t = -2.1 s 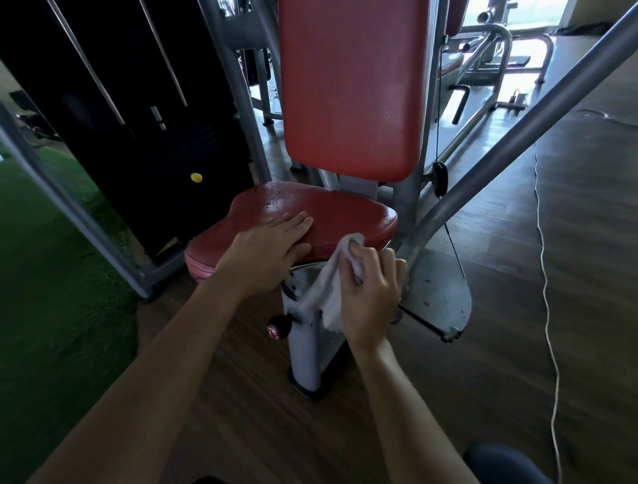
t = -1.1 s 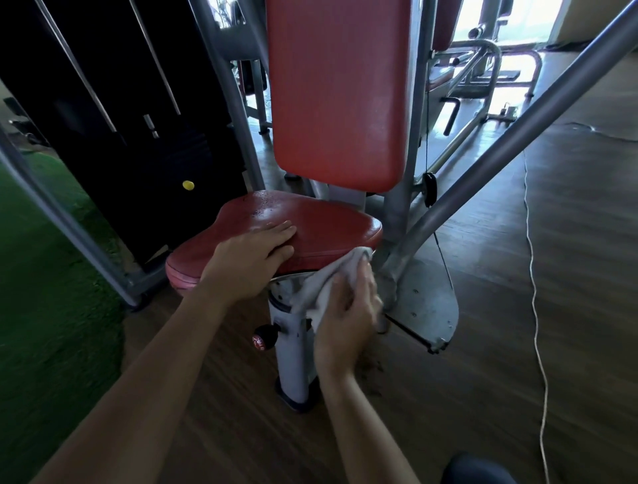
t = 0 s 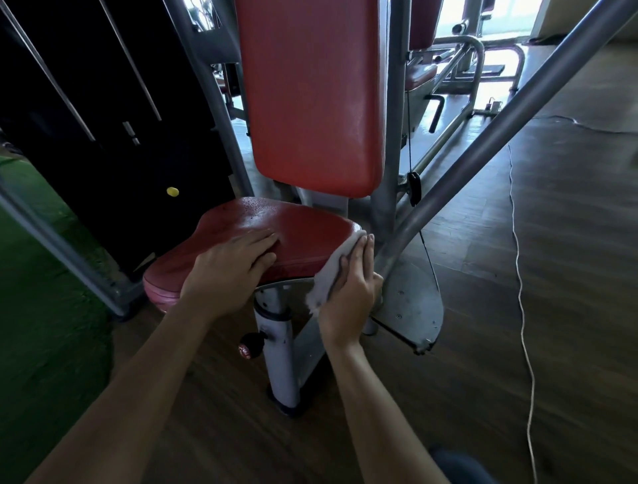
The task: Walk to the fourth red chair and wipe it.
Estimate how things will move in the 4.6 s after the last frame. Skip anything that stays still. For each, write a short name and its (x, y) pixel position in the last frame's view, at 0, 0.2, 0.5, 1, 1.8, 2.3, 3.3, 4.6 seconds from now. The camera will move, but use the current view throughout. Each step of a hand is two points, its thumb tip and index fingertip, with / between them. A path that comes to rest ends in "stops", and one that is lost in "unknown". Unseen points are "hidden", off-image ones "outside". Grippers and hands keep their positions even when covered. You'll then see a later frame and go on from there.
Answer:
white cleaning cloth: (331, 271) (336, 282) (351, 273) (340, 284) (364, 280) (321, 308) (327, 291) (317, 235)
left hand: (271, 251)/(277, 229) (270, 249)/(275, 226) (270, 249)/(274, 228) (271, 249)/(273, 231) (270, 249)/(271, 230) (271, 247)/(273, 227) (273, 246)/(275, 226) (258, 237)/(260, 235)
right hand: (349, 261)/(367, 238) (353, 270)/(368, 243) (365, 253)/(370, 226) (360, 247)/(367, 230) (372, 226)/(361, 220) (332, 283)/(350, 259) (345, 263)/(357, 243) (315, 229)/(311, 219)

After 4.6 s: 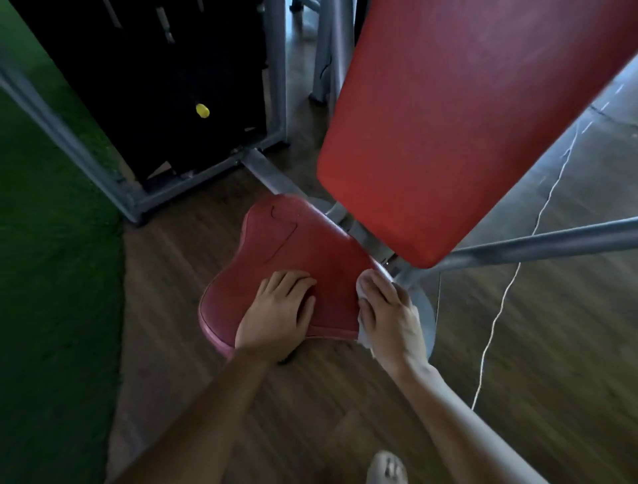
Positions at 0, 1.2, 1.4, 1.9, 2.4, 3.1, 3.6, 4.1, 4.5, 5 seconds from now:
white cleaning cloth: (364, 304) (388, 288) (377, 277) (375, 278) (391, 274) (376, 291) (356, 274) (352, 271) (351, 275) (328, 256)
left hand: (311, 297)/(311, 283) (307, 284)/(235, 258) (304, 284)/(235, 260) (302, 283)/(236, 258) (299, 281)/(237, 257) (296, 282)/(239, 256) (296, 282)/(238, 256) (294, 283)/(238, 256) (297, 279)/(242, 255) (296, 270)/(240, 255)
right hand: (364, 300)/(362, 280) (388, 280)/(381, 259) (387, 272)/(374, 263) (382, 290)/(369, 285) (415, 275)/(392, 261) (377, 290)/(395, 260) (372, 252)/(367, 246) (363, 251)/(363, 242) (365, 258)/(364, 245) (333, 228)/(337, 217)

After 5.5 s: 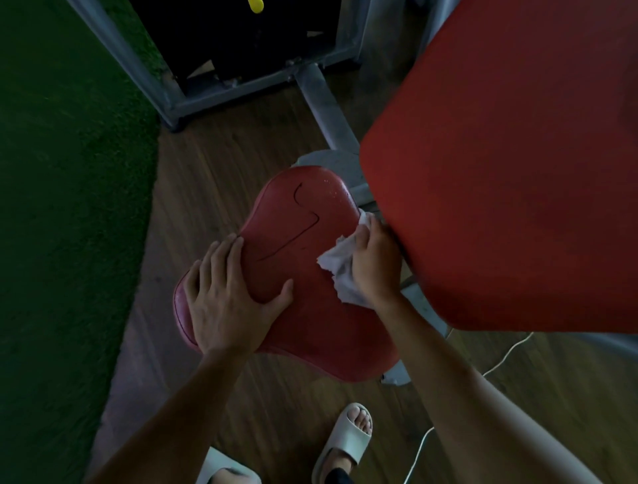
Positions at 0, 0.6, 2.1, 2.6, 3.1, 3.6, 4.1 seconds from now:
white cleaning cloth: (344, 265) (346, 274) (332, 246) (326, 248) (321, 254) (314, 220) (301, 207)
left hand: (289, 279)/(235, 242) (291, 278)/(237, 239) (280, 268)/(235, 228) (278, 268)/(237, 232) (229, 281)/(221, 248) (216, 277)/(210, 244) (214, 279)/(209, 247)
right hand: (364, 225)/(362, 219) (365, 246)/(373, 227) (344, 198)/(348, 181) (332, 237)/(343, 202) (294, 284)/(301, 255) (281, 211)/(286, 180) (269, 219)/(268, 194)

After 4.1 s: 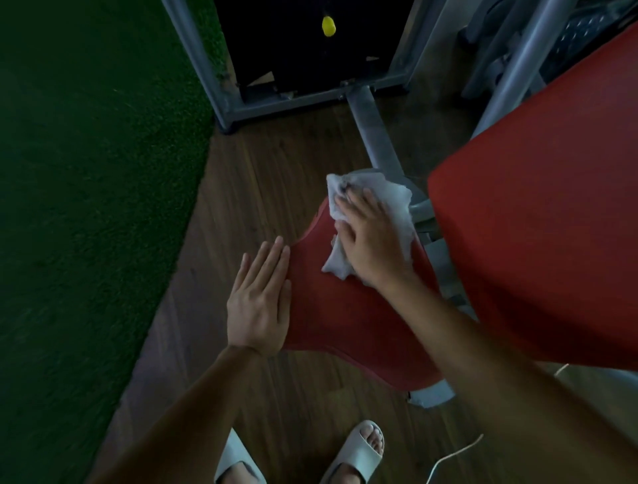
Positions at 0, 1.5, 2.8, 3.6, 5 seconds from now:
white cleaning cloth: (369, 222) (362, 246) (372, 278) (378, 320) (308, 304)
left hand: (285, 278)/(283, 247) (283, 277)/(282, 248) (285, 278)/(287, 248) (327, 256)/(356, 241) (322, 257)/(364, 245)
right hand: (339, 229)/(337, 205) (331, 250)/(326, 229) (345, 285)/(356, 259) (350, 301)/(375, 283) (299, 290)/(311, 276)

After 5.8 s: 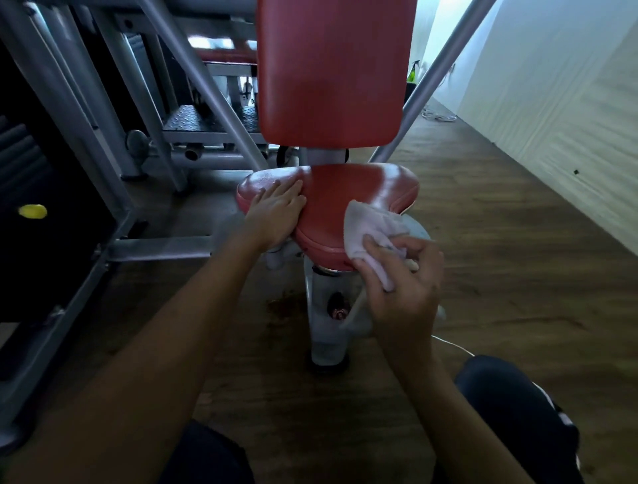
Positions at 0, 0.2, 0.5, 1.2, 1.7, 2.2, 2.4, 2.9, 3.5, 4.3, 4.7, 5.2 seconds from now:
white cleaning cloth: (371, 239) (362, 245) (367, 261) (381, 273) (347, 288) (385, 281) (348, 294) (374, 281) (350, 287) (364, 224) (350, 209) (350, 216)
left hand: (300, 195)/(299, 180) (302, 197)/(303, 185) (301, 201)/(303, 189) (298, 199)/(300, 185) (298, 202)/(300, 185) (296, 203)/(299, 186) (298, 203)/(298, 190) (298, 201)/(298, 184) (299, 204)/(299, 189) (305, 203)/(303, 188) (302, 186)/(308, 174) (333, 184)/(331, 185)
right hand: (364, 255)/(378, 236) (348, 271)/(361, 252) (353, 270)/(366, 266) (365, 268)/(375, 271) (344, 275)/(349, 282) (382, 265)/(392, 265) (352, 277)/(360, 277) (375, 267)/(376, 277) (355, 265)/(355, 275) (338, 165)/(340, 162) (352, 189)/(346, 165) (379, 184)/(363, 203)

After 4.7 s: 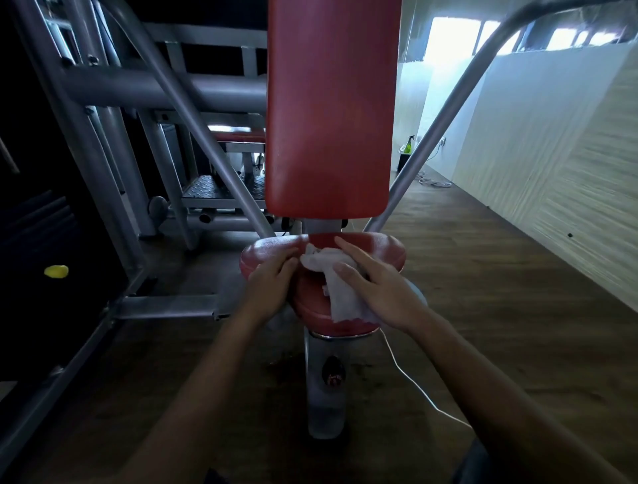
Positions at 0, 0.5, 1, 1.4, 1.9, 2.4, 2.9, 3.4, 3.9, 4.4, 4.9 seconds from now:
white cleaning cloth: (337, 279) (339, 284) (310, 297) (264, 286) (291, 333) (299, 328) (298, 321) (305, 331) (300, 329) stops
left hand: (297, 257)/(303, 246) (322, 258)/(321, 257) (335, 286)/(325, 267) (258, 243)/(264, 243) (271, 309)/(267, 298) (277, 306)/(277, 289) (280, 308)/(274, 290) (287, 309)/(281, 289) (287, 308)/(274, 297) (285, 306)/(276, 287) (294, 312)/(283, 296)
right hand: (337, 263)/(335, 241) (365, 256)/(352, 272) (358, 261)/(349, 263) (353, 266)/(350, 253) (324, 268)/(322, 254) (323, 268)/(321, 256) (323, 269)/(321, 257) (324, 270)/(322, 255) (305, 271)/(301, 256) stops

